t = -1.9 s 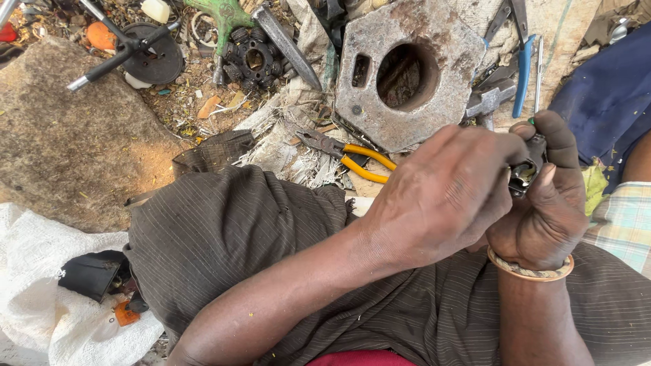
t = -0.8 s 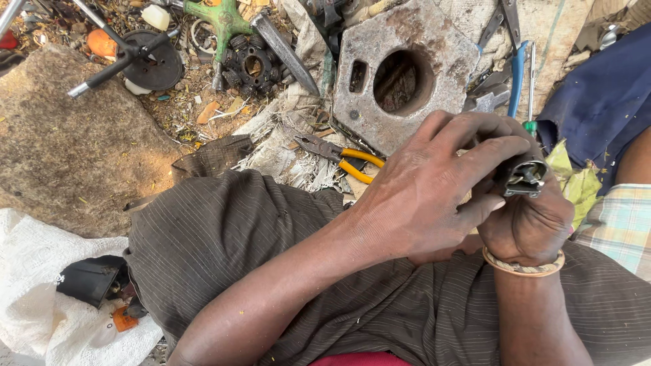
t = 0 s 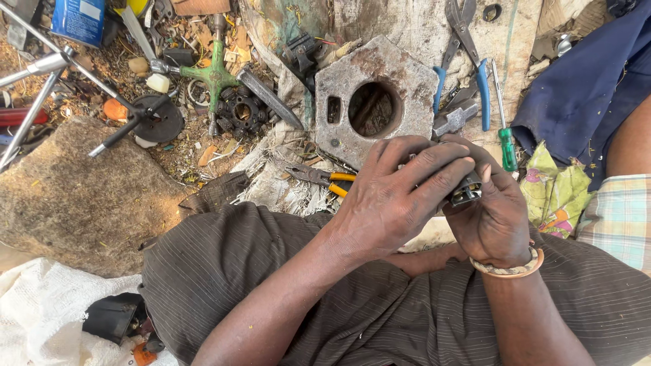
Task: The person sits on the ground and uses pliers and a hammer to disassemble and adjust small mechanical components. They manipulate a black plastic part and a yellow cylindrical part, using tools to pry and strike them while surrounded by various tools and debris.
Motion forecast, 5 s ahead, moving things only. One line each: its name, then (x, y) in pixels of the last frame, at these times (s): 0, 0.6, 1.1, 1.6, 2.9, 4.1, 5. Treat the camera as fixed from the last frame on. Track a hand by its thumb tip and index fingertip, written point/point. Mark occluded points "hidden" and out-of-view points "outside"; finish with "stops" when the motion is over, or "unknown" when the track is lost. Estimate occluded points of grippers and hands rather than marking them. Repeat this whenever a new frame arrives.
black cylindrical plastic part: (463, 188) (462, 179) (417, 161) (407, 187) (385, 310) (400, 268) (425, 222)
yellow-handled pliers: (332, 180) (332, 180) (332, 180) (359, 211) (432, 351) (510, 280) (493, 246)
left hand: (445, 203)/(468, 163) (453, 205)/(465, 148) (424, 193)/(417, 142) (431, 220)/(409, 158) (437, 333)/(412, 297) (396, 281)/(407, 263) (442, 233)/(441, 212)
right hand: (492, 170)/(460, 143) (503, 172)/(458, 158) (481, 146)/(488, 140) (387, 233)/(393, 205) outside/(417, 356) (480, 328)/(505, 274) (508, 268)/(477, 258)

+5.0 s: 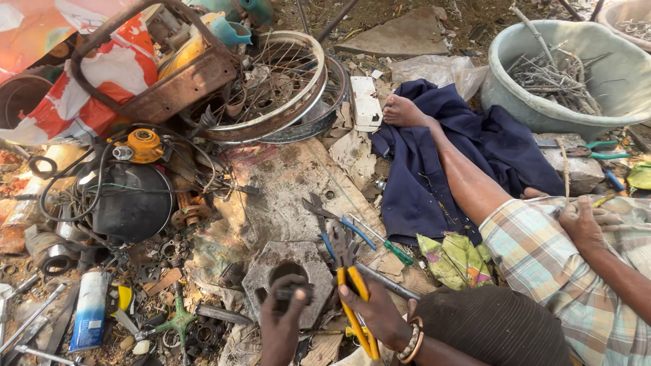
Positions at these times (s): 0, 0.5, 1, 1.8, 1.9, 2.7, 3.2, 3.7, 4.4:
black cylindrical plastic part: (292, 293) (267, 296) (269, 293) (280, 264) (280, 262) (273, 258) (276, 259) (280, 261) (289, 274)
yellow-handled pliers: (351, 285) (326, 323) (336, 323) (320, 302) (319, 298) (326, 292) (329, 287) (334, 279) (338, 280)
left hand: (303, 292)/(303, 283) (249, 278)/(257, 283) (250, 274)/(261, 283) (261, 245)/(276, 244) (263, 243)/(276, 242) (271, 244)/(275, 249) (275, 244)/(276, 251) (285, 247)/(281, 253) (279, 256)/(281, 260)
right hand: (341, 287)/(340, 297) (328, 331)/(327, 343) (331, 333)/(333, 341) (333, 316)/(326, 327) (334, 312)/(327, 323) (332, 312)/(335, 299) (336, 312)/(331, 286) (342, 307)/(343, 272) (352, 315)/(344, 267)

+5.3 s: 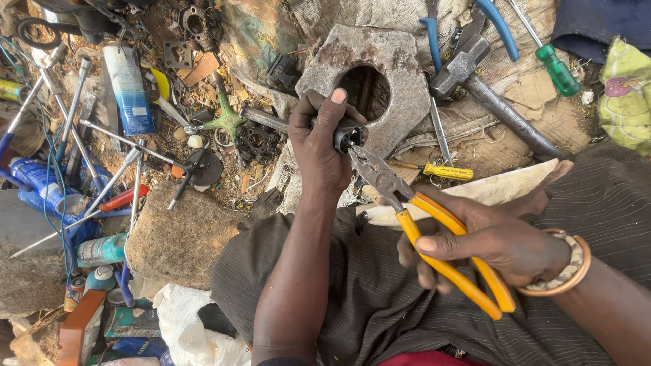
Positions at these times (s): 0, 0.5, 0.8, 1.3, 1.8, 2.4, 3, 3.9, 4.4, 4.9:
black cylindrical plastic part: (348, 137) (355, 135) (343, 133) (336, 134) (338, 152) (348, 149) (347, 163) (393, 194) (414, 215) (374, 206)
yellow-handled pliers: (417, 213) (408, 222) (381, 225) (359, 237) (352, 255) (383, 233) (371, 262) (468, 246) (496, 281) outside
left hand: (336, 97)/(332, 115) (340, 94)/(357, 93) (324, 93)/(341, 87) (303, 87)/(340, 92) (320, 101)/(331, 125) (333, 112)/(341, 120) (335, 118)/(338, 133) (413, 179)/(398, 163) (414, 218)/(406, 203) (393, 216)/(389, 196)
right hand: (421, 236)/(392, 211) (410, 223)/(395, 251) (389, 221)/(378, 255) (367, 232)/(358, 262) (369, 246)/(356, 278) (387, 234)/(401, 263) (396, 260)/(391, 292) (478, 258)/(503, 268) (499, 292)/(518, 277) (610, 248)/(613, 235)

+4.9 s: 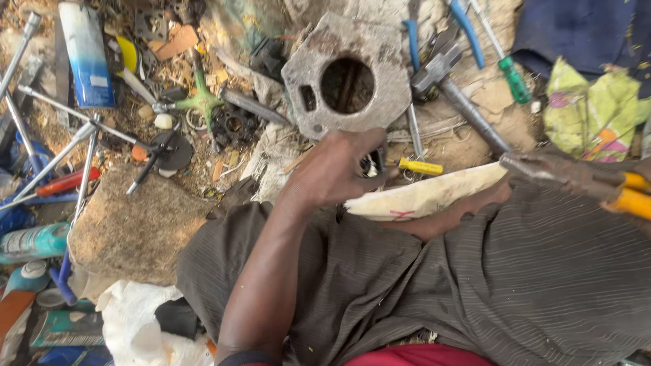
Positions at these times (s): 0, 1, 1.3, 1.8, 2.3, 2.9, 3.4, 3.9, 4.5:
black cylindrical plastic part: (370, 164) (340, 125) (344, 131) (315, 121) (321, 132) (322, 135) (318, 126) (304, 121) (312, 122)
yellow-handled pliers: (610, 191) (494, 133) (466, 130) (433, 153) stops
long yellow-handled screwdriver: (400, 163) (400, 163) (374, 163) (387, 181) (440, 181) (482, 144) (462, 140) (455, 152) (437, 147)
left hand: (389, 173)/(386, 153) (366, 124)/(352, 119) (380, 133)/(361, 123) (363, 149)/(340, 115) (369, 170)/(351, 130) (362, 174)/(350, 141) (358, 155)/(341, 124) (346, 151)/(335, 111) (349, 152)/(322, 93)
right hand: (566, 215)/(567, 206) (497, 142)/(473, 114) (424, 161)/(420, 143) (469, 184)/(469, 159) (556, 196)/(564, 172) (579, 140)/(556, 128) (561, 149)/(538, 131) (554, 175)/(540, 159) (541, 166)/(518, 144)

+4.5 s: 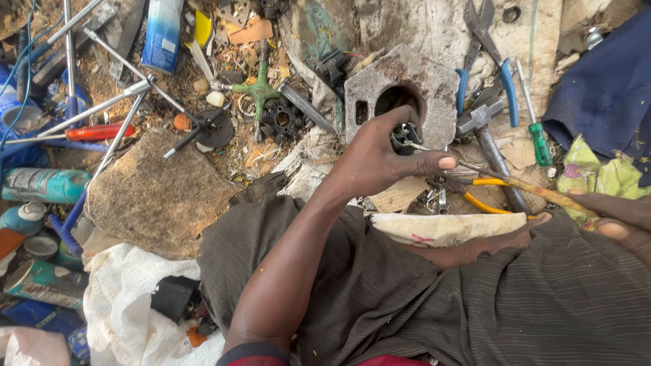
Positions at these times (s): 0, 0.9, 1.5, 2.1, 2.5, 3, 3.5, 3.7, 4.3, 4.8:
black cylindrical plastic part: (406, 138) (402, 129) (393, 118) (395, 122) (393, 125) (402, 131) (399, 137) (399, 141) (392, 140) (395, 177)
yellow-handled pliers: (482, 190) (482, 190) (482, 190) (479, 192) (492, 201) (503, 215) (450, 215) (489, 187) (503, 155) (510, 198)
long yellow-handled screwdriver: (524, 185) (506, 188) (502, 201) (414, 187) stops
left hand: (447, 172)/(413, 116) (443, 163)/(414, 126) (434, 139)/(407, 108) (428, 135)/(414, 116) (427, 139)/(413, 117) (436, 152)/(420, 126) (419, 151)/(415, 128) (422, 147)/(407, 126) (401, 165)/(405, 120) (429, 220)/(403, 171)
right hand: (588, 224)/(564, 202) (560, 228)/(550, 204) (532, 245)/(536, 219) (470, 205)/(476, 175) (488, 200)/(479, 184) (527, 266)/(504, 219) (445, 232)/(429, 208) (481, 203)/(484, 157) (516, 178)/(475, 128) (498, 226)/(506, 170)

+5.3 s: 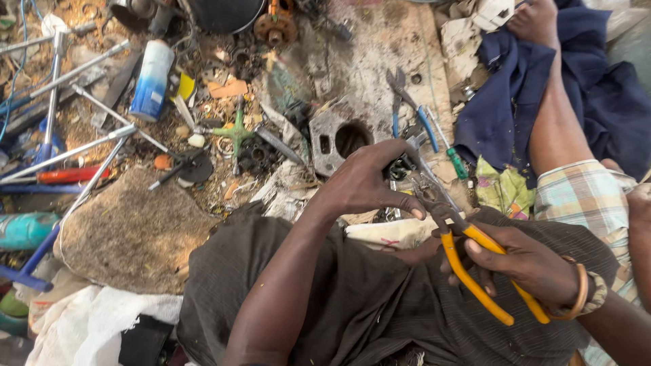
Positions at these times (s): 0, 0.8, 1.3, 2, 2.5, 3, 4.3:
black cylindrical plastic part: (401, 168) (399, 166) (408, 185) (424, 191) (426, 190) (427, 193) (429, 184)
yellow-handled pliers: (466, 242) (457, 219) (452, 239) (464, 255) (458, 261) (471, 258) (489, 252)
left hand: (418, 219)/(415, 164) (422, 210)/(406, 153) (405, 188)/(413, 168) (432, 208)/(432, 187) (442, 202)/(447, 178) (428, 204)/(437, 180) (439, 190)/(446, 172)
right hand: (468, 240)/(447, 242) (455, 225)/(437, 228) (447, 243)/(452, 274) (461, 263)/(457, 290) (455, 262)/(443, 289) (459, 263)/(474, 292) (487, 260)/(499, 288)

